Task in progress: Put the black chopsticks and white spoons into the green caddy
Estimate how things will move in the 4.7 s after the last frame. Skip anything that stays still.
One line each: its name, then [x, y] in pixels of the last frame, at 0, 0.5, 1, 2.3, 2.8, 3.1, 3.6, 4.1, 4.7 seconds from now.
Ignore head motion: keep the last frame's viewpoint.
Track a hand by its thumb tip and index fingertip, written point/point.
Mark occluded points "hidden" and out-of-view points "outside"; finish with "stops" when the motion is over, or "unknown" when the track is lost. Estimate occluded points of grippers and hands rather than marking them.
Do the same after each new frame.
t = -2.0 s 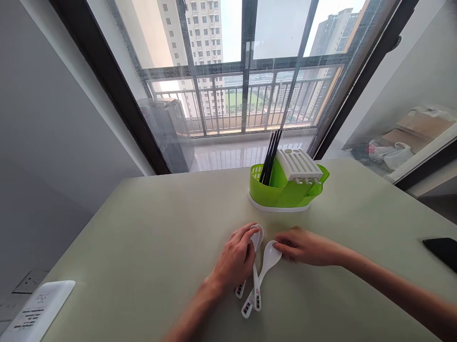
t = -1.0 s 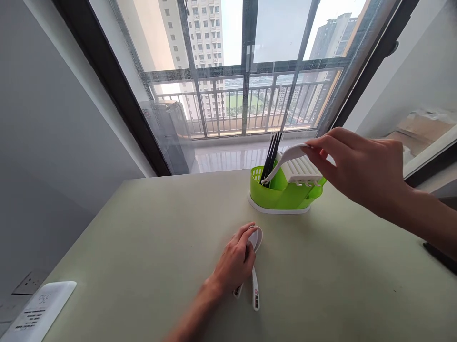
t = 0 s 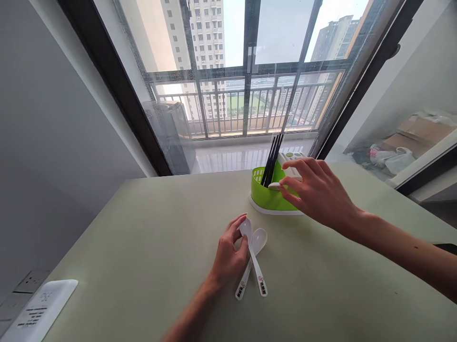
white soup spoon: [253, 254] [237, 257] [237, 259] [267, 175] [266, 182] stops
white soup spoon: [248, 267] [248, 267] [248, 267] [248, 267] [248, 267] [248, 267] [250, 259] [258, 216] [267, 161]
left hand: [247, 237]/[249, 216] [248, 229]/[248, 214] [250, 234]/[246, 212] [238, 223]/[251, 225] [244, 227]/[251, 226] [245, 229]/[250, 226] [243, 227]/[247, 224] stops
right hand: [284, 186]/[284, 190] [260, 219]/[256, 218] [244, 232]/[248, 236] [273, 169]/[277, 173] [268, 182]/[271, 187] [273, 198]/[267, 193] [259, 237]/[262, 240] [273, 198]/[273, 199] [273, 152]/[277, 153]

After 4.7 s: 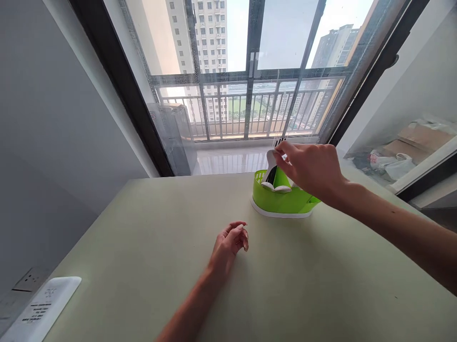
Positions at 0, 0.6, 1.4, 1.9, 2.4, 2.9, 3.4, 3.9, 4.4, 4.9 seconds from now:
green plastic utensil caddy: [286, 197] [286, 197] [283, 193] [306, 188] [325, 182] [332, 178] stops
bunch of black chopsticks: [273, 171] [273, 171] [274, 161] [300, 156] [320, 150] stops
white soup spoon: [282, 188] [282, 188] [282, 188] [311, 181] [336, 175] stops
white soup spoon: [268, 185] [268, 185] [268, 185] [296, 179] [320, 173] stops
white soup spoon: [271, 162] [253, 174] [257, 178] [284, 172] [306, 166] stops
right hand: [277, 154]/[280, 155] [255, 175]/[260, 177] [275, 193]/[279, 165] [304, 186]/[308, 158] [331, 183]/[330, 155] [281, 226]/[272, 217] [274, 220]/[268, 222] stops

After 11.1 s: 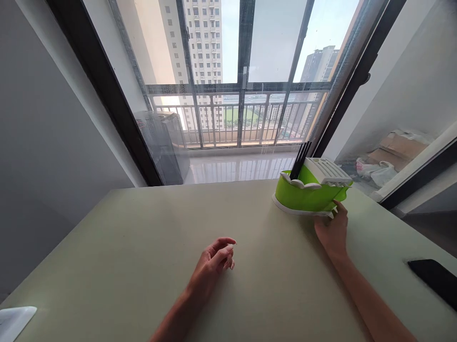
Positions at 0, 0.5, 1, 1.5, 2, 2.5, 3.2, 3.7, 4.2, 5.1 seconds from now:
green plastic utensil caddy: hidden hidden hidden [273, 195] [253, 203] stops
bunch of black chopsticks: hidden hidden hidden [259, 168] [236, 175] [231, 177] [232, 176] [232, 176] [233, 173] [187, 153]
white soup spoon: hidden hidden hidden [263, 191] [237, 201] [235, 204] stops
white soup spoon: hidden hidden hidden [250, 188] [223, 198] [221, 201] stops
white soup spoon: hidden hidden hidden [241, 181] [215, 190] [212, 194] stops
left hand: [234, 246]/[236, 245] [233, 246]/[237, 245] [235, 246]/[237, 245] [233, 245]/[237, 245] [233, 245]/[236, 244] [233, 246]/[236, 244] [247, 253]/[234, 275] [232, 158]/[222, 153] [242, 163]/[234, 163] [158, 125]/[161, 129]

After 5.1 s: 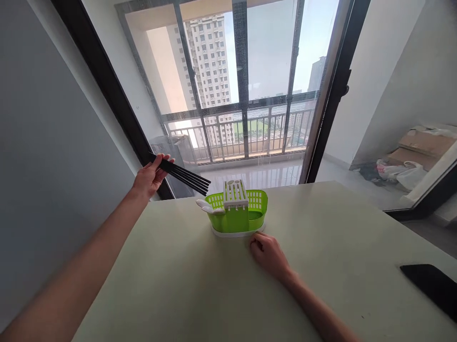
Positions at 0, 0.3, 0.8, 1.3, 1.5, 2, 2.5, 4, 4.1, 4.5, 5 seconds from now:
bunch of black chopsticks: [180, 174] [152, 237] [135, 286] [120, 303] [118, 302] [118, 305] [114, 313] stops
white soup spoon: [218, 211] [218, 211] [218, 211] [218, 211] [218, 211] [218, 211] [218, 211] hidden [219, 207] [213, 198] [204, 190]
white soup spoon: [208, 209] [208, 209] [208, 209] [208, 209] [208, 209] [208, 209] [208, 209] hidden hidden hidden [201, 198]
left hand: [162, 155]/[165, 157] [158, 199]/[160, 202] [163, 244]/[163, 249] [155, 264]/[144, 264] [151, 265]/[140, 261] [149, 265]/[135, 266] [177, 215]/[174, 209] unknown

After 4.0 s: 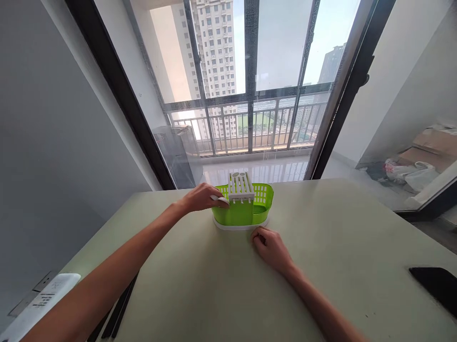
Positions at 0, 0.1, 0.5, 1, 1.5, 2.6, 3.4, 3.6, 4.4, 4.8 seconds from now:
white soup spoon: hidden [222, 199] [216, 189] [207, 181] [206, 183] [218, 196] [222, 202] [223, 202] [193, 175] [164, 210]
white soup spoon: hidden hidden hidden [204, 189] [205, 193] hidden hidden hidden [194, 178] [165, 213]
white soup spoon: hidden hidden hidden [202, 193] [203, 196] hidden hidden hidden [197, 186] [165, 226]

